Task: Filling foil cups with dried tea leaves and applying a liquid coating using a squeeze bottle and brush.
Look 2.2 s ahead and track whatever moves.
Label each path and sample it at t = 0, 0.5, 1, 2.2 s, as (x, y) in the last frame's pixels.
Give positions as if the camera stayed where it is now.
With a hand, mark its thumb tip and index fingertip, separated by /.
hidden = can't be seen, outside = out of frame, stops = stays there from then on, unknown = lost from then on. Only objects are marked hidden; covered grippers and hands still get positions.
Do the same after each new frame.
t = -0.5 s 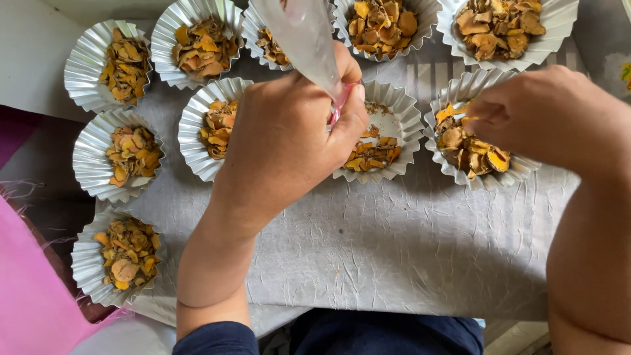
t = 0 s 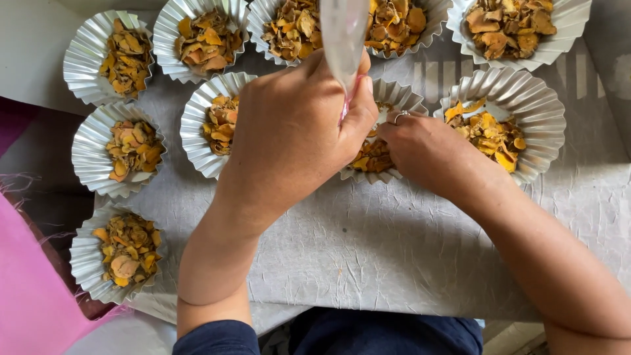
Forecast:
clear-handled brush with red silicone bristles: (344, 51) (266, 71) (338, 58) (314, 44)
left hand: (363, 80)/(360, 75) (402, 79)/(394, 85) (392, 74)/(385, 81) (365, 61)/(359, 69)
right hand: (399, 142)/(396, 149) (402, 108)/(396, 97) (420, 93)/(413, 75) (383, 130)/(380, 125)

